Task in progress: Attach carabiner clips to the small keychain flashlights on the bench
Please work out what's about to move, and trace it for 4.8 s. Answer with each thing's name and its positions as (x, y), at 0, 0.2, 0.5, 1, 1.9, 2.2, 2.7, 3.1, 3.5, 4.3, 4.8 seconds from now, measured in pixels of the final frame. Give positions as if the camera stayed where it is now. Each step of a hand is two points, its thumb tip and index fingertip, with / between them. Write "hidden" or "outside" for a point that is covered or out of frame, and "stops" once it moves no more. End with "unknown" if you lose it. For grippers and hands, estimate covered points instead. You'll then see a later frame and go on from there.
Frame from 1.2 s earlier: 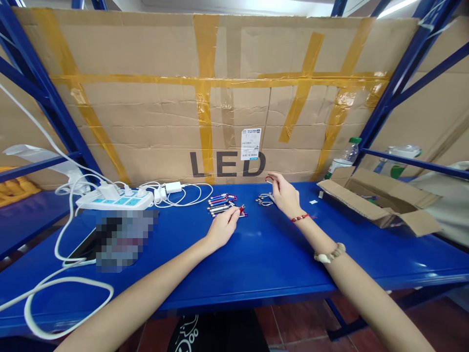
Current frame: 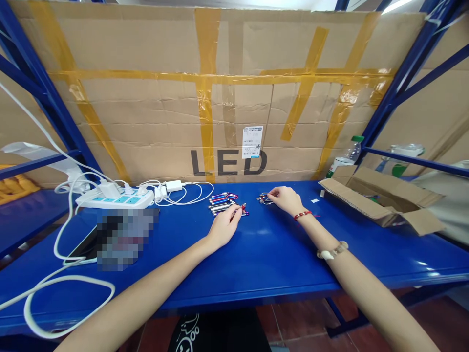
small silver keychain flashlight: hidden (239, 207) (239, 207) (242, 207) (239, 203) (255, 191) (262, 201) hidden hidden hidden hidden
red keychain flashlight: hidden hidden hidden hidden hidden hidden (233, 213) (235, 210) (238, 208) (258, 194) (276, 197)
left hand: (241, 209)/(244, 214) (242, 210)/(243, 212) (242, 210)/(242, 212) (243, 211)/(243, 212) (238, 208)/(242, 207) (239, 207)/(241, 209) (240, 209)/(241, 212) (241, 209)/(241, 211) (241, 209)/(241, 208) (238, 211)/(238, 204) (237, 212)/(238, 203)
right hand: (269, 195)/(269, 197) (270, 198)/(269, 199) (270, 200)/(269, 200) (249, 193)/(248, 197) (239, 201)/(238, 204) (252, 192)/(251, 194) (263, 206)/(262, 205) (240, 218)/(237, 210) (238, 217)/(239, 218) (257, 199)/(255, 197) (278, 201)/(276, 199)

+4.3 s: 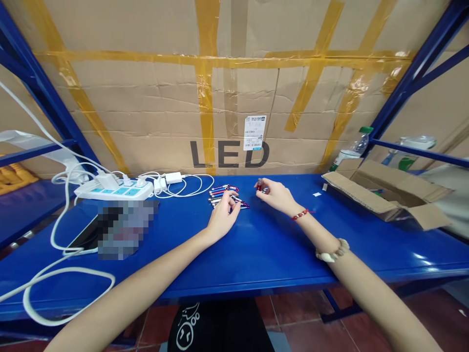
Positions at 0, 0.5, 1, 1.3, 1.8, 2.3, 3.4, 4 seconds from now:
red keychain flashlight: (259, 187) (278, 190) (281, 191) (281, 184) (291, 186) (283, 186) (286, 192) (286, 192)
left hand: (239, 204)/(239, 196) (238, 205)/(239, 196) (238, 205)/(240, 198) (238, 206)/(239, 198) (237, 206)/(240, 198) (237, 209)/(238, 206) stops
right hand: (258, 192)/(256, 190) (280, 194)/(278, 192) (279, 194)/(277, 190) (281, 185)/(280, 183) (288, 185)/(291, 187) (279, 188)/(279, 188) (243, 210)/(242, 207) (244, 209)/(243, 209)

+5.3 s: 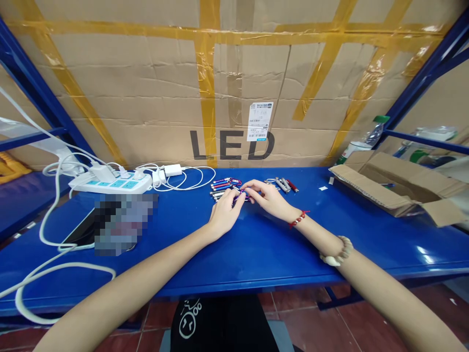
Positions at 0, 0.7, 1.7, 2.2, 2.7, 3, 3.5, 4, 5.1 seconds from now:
blue keychain flashlight: (241, 194) (239, 193) (241, 193) (243, 196) (246, 203) (247, 204) (246, 206) (247, 200) (242, 191)
left hand: (243, 194)/(242, 202) (234, 187)/(238, 202) (238, 191)/(241, 197) (238, 191)/(238, 202) (240, 193)/(240, 208) (240, 193)/(237, 211) (240, 195)/(239, 212) (239, 191)/(238, 210) (237, 189)/(238, 206)
right hand: (246, 189)/(241, 189) (245, 195)/(237, 183) (246, 188)/(240, 186) (243, 200)/(235, 193) (243, 206)/(242, 207) (242, 208)/(245, 211) (240, 212)/(252, 217) (244, 203)/(244, 209) (245, 190)/(237, 183)

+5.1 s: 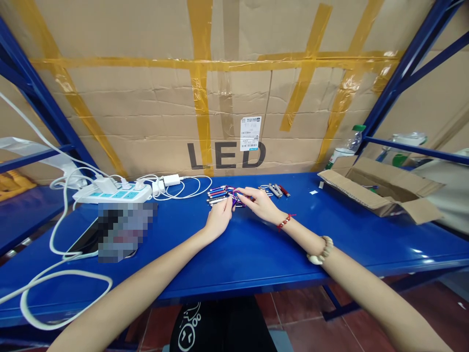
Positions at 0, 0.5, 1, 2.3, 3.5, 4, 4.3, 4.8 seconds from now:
blue keychain flashlight: (236, 198) (235, 198) (236, 197) (238, 198) (241, 200) (245, 192) (262, 178) (278, 185)
right hand: (239, 196)/(232, 190) (239, 196)/(231, 191) (240, 194)/(233, 190) (240, 193)/(234, 194) (240, 198)/(236, 200) (246, 190)/(242, 192) (265, 177)/(260, 176) (277, 180)/(275, 183)

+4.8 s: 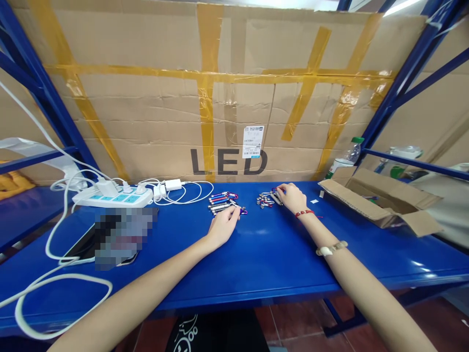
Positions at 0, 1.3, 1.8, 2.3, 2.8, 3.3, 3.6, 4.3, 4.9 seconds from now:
purple keychain flashlight: hidden (239, 204) (264, 193) (266, 198) (269, 199) (260, 197) stops
left hand: (239, 206)/(238, 220) (238, 207)/(239, 213) (240, 208)/(240, 216) (241, 209)/(241, 216) (242, 212)/(242, 219) stops
right hand: (278, 188)/(276, 191) (238, 203)/(237, 205) (262, 182)/(260, 186) (262, 198)/(263, 198) (268, 200)/(265, 199) (257, 199)/(257, 198) (257, 194)/(255, 194) (256, 194)/(253, 195) (253, 198)/(251, 198)

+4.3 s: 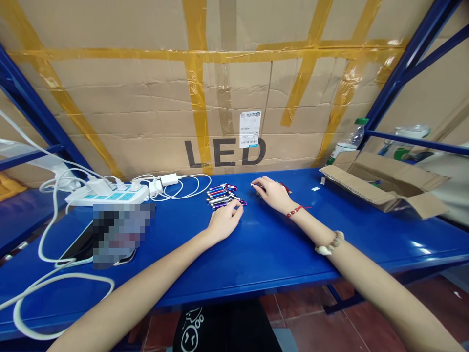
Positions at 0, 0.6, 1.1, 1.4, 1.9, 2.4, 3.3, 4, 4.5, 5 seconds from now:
purple keychain flashlight: (257, 187) (255, 189) (254, 196) (255, 196) (254, 196) (264, 187) (276, 180) hidden hidden hidden
dark blue keychain flashlight: hidden hidden hidden hidden hidden hidden hidden (241, 209) (235, 201) (232, 198)
left hand: (241, 207)/(243, 213) (242, 208)/(244, 213) (242, 208)/(244, 214) (242, 208)/(244, 214) (242, 208)/(244, 214) (242, 208)/(244, 214) (245, 212)/(246, 218) (243, 212)/(245, 218) (237, 203)/(238, 207) (238, 202)/(237, 198)
right hand: (255, 185)/(252, 186) (252, 189)/(250, 189) (250, 195)/(249, 194) (253, 193)/(256, 191) (252, 198)/(255, 197) (263, 189)/(263, 187) (273, 178)/(272, 179) (242, 209)/(242, 209) (242, 199)/(241, 199) (241, 193)/(238, 192)

